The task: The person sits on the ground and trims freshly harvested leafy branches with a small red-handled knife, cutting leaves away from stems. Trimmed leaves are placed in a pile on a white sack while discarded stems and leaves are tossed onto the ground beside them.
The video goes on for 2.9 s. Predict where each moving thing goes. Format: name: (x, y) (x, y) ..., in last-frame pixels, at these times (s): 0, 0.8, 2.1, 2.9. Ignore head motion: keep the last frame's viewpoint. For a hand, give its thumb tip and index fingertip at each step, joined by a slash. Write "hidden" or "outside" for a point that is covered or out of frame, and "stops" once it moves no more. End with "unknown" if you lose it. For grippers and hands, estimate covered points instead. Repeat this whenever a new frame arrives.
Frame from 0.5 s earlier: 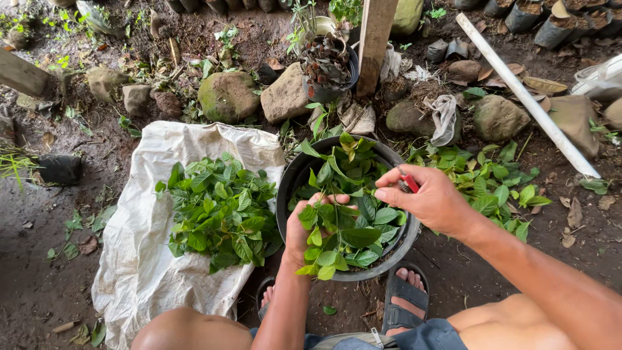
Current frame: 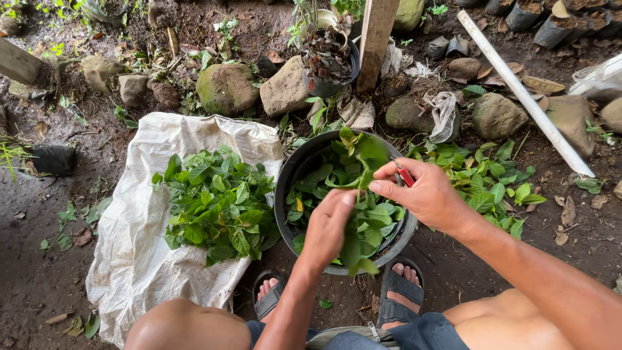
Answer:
small red-handled knife: (404, 175) (369, 201) (365, 226) (426, 155)
leafy green branch: (362, 206) (360, 205) (358, 273) (321, 252)
left hand: (348, 196)/(361, 193) (357, 203)/(364, 205) (349, 227)/(354, 225) (305, 206)/(314, 209)
right hand: (376, 188)/(377, 182) (373, 212)/(394, 207) (366, 239)/(377, 222) (421, 169)/(425, 173)

